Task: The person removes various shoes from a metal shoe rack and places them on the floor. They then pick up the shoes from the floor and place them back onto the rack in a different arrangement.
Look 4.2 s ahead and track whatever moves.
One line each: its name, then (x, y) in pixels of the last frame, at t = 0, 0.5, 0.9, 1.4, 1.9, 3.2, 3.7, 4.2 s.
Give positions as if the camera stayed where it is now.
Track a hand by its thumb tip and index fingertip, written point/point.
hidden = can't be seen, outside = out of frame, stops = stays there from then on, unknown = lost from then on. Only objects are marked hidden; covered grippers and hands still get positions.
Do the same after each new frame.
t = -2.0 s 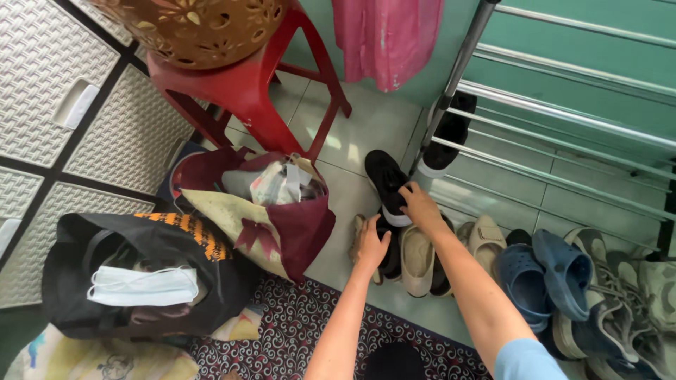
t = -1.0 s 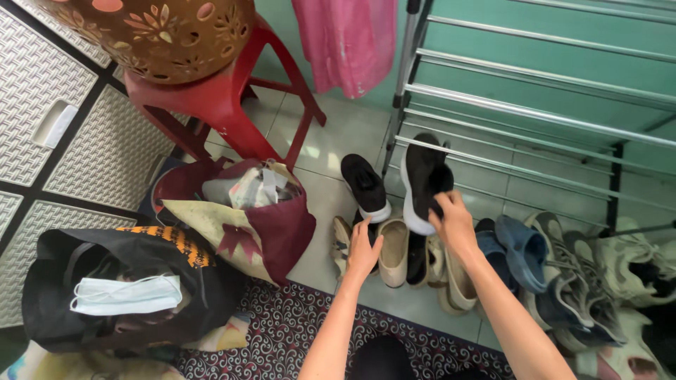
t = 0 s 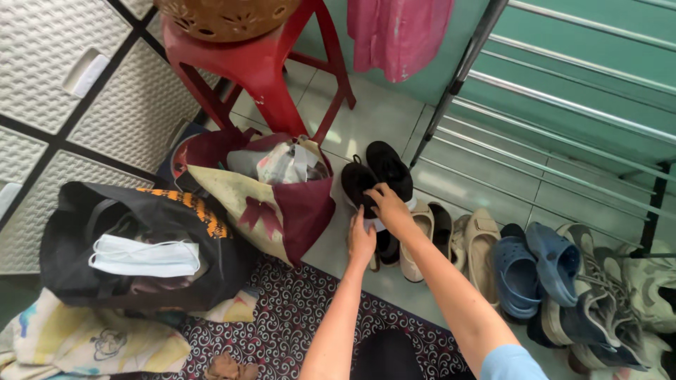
black sneaker with white sole: (390, 170) (392, 164) (391, 167) (427, 202) (484, 180) (493, 137) stops
black sneaker with white sole: (361, 190) (368, 185) (369, 184) (367, 197) (367, 197) (368, 179) (370, 183) (424, 215)
left hand: (371, 224)/(361, 204) (375, 212)/(363, 195) (388, 221)/(378, 195) (412, 239)/(413, 215) (450, 247)/(451, 223) (380, 215)/(365, 194) (381, 224)/(369, 202) (414, 243)/(406, 219)
right hand: (374, 210)/(367, 192) (402, 199)/(400, 171) (403, 184)/(402, 176) (461, 228)/(465, 217) (486, 216)/(490, 207) (377, 211)/(375, 186) (379, 207)/(378, 192) (428, 242)/(429, 224)

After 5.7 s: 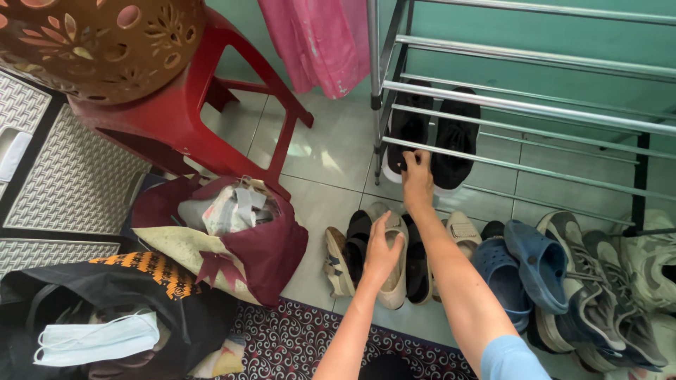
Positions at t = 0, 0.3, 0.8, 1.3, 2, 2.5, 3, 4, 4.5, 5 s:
black sneaker with white sole: (456, 137) (456, 137) (453, 141) (448, 139) (444, 143) stops
grey and navy sneaker: (579, 287) (579, 287) (579, 287) (579, 287) (579, 287) (579, 287) (579, 287) (550, 285) (592, 270) (566, 189)
left hand: (401, 235)/(388, 211) (398, 235)/(386, 212) (400, 239)/(388, 217) (392, 249)/(380, 225) (391, 290)/(386, 274) (403, 301)/(396, 277) (430, 315)/(429, 291) (519, 332)/(541, 315) (503, 304)/(506, 272) (508, 312)/(508, 284)
right hand: (404, 170)/(405, 153) (404, 169)/(407, 151) (443, 178)/(455, 160) (439, 177)/(447, 161) (422, 277)/(423, 264) (437, 299)/(445, 277) (461, 306)/(467, 290) (544, 321)/(556, 306) (581, 320)/(593, 304) (552, 229)/(559, 219)

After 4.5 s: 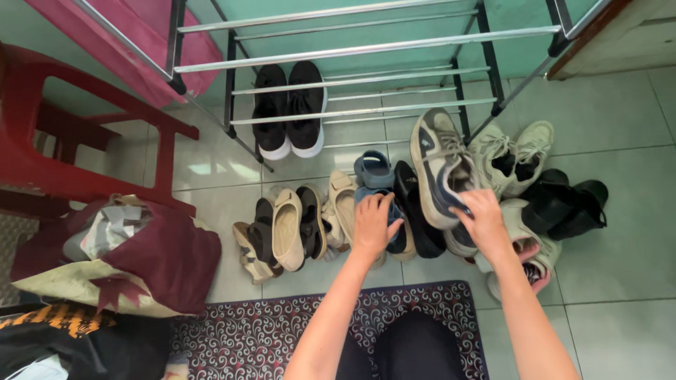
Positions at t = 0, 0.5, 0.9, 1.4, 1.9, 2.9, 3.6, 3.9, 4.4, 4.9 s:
grey and navy sneaker: (444, 167) (420, 111) (411, 104) (410, 93) stops
grey and navy sneaker: (461, 239) (461, 239) (461, 239) (459, 193) (463, 195) (452, 114) (448, 87) stops
left hand: (401, 224)/(392, 195) (406, 229)/(398, 205) (407, 227)/(400, 203) (420, 228)/(414, 203) (449, 247)/(449, 214) (424, 186)/(418, 153) (417, 173)/(411, 143) (426, 186)/(423, 154) (450, 219)/(459, 189) (450, 212)/(460, 187)
right hand: (452, 211)/(455, 194) (425, 149)/(426, 139) (414, 138)/(415, 130) (448, 171)/(453, 156) (463, 237)/(474, 223) (446, 159)/(449, 149) (439, 132)/(447, 116) (442, 145)/(453, 125) (492, 179)/(497, 161) (493, 186)/(497, 173)

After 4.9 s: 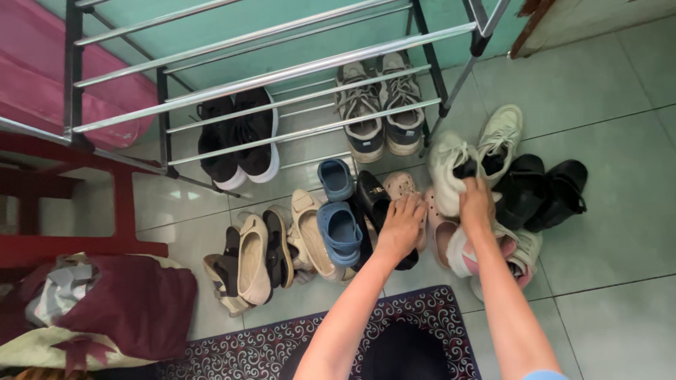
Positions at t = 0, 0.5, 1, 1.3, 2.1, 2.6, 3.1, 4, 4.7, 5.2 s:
cream lace-up sneaker: (456, 172) (404, 212) (308, 176) (314, 186) (225, 156) (194, 106) (176, 101) (174, 113) stops
cream lace-up sneaker: (499, 142) (499, 142) (499, 142) (499, 142) (499, 142) (499, 142) (499, 142) (499, 142) (483, 151) (473, 169)
left hand: (419, 228)/(424, 202) (419, 270)/(407, 213) (337, 231)/(311, 196) (338, 239)/(309, 204) (270, 216)/(227, 195) (249, 175)/(208, 156) (262, 177)/(225, 158) (409, 231)/(398, 196) (427, 231)/(428, 196) (425, 227)/(426, 189)
right hand: (461, 193)/(464, 180) (418, 247)/(419, 231) (330, 209)/(326, 199) (329, 216)/(324, 205) (259, 207)/(246, 202) (201, 141)/(187, 130) (190, 142)/(178, 125) (426, 202)/(434, 188) (471, 182)/(473, 175) (471, 193)/(478, 190)

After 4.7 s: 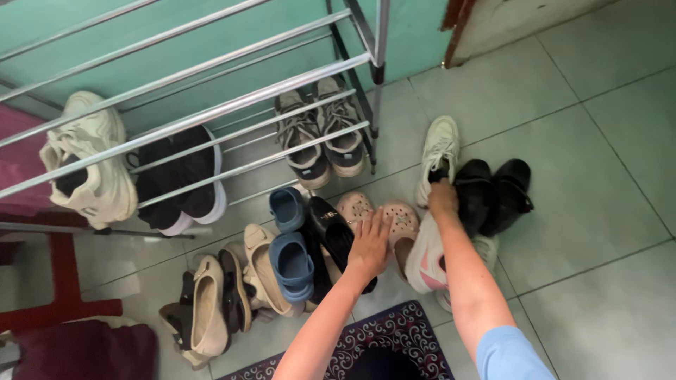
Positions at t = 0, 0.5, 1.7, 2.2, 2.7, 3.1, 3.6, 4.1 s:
cream lace-up sneaker: (438, 158) (427, 181) (141, 171) (142, 150) (145, 164) stops
left hand: (392, 249)/(389, 213) (388, 246)/(383, 209) (249, 248)/(197, 224) (246, 242)/(205, 218) (262, 283)/(238, 261) (305, 335)/(290, 311) (321, 327)/(310, 315) (314, 299)/(301, 281)
right hand: (432, 190)/(433, 182) (430, 204)/(436, 201) (180, 195)/(176, 190) (176, 177)/(169, 171) (255, 250)/(244, 236) (298, 312)/(290, 299) (344, 301)/(345, 283) (312, 290)/(308, 270)

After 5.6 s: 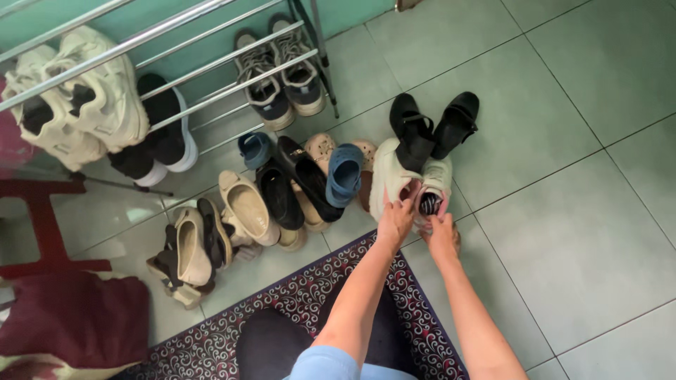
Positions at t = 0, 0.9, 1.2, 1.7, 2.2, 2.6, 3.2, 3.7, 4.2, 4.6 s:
white and pink sneaker: (393, 182) (399, 254) (370, 229) (266, 198) (272, 205) (271, 203) (251, 205) (192, 127) (171, 62) (179, 57)
white and pink sneaker with striped sock inside: (433, 190) (447, 222) (431, 197) (323, 184) (261, 94) (228, 44) (227, 39) (227, 39) (227, 39) (220, 31)
left hand: (409, 215)/(412, 201) (405, 260)/(407, 235) (372, 263)/(369, 239) (300, 229)/(288, 222) (298, 232)/(283, 218) (301, 236)/(284, 222) (285, 238)/(270, 230) (233, 175)/(214, 163) (215, 103)/(204, 88) (218, 93)/(202, 76)
right hand: (422, 234)/(429, 219) (451, 226)/(465, 217) (441, 221)/(454, 205) (344, 212)/(347, 197) (297, 144)/(299, 129) (254, 77)/(245, 58) (251, 154)/(247, 130) (243, 151)/(239, 127) (231, 113)/(219, 84) (241, 76)/(230, 49)

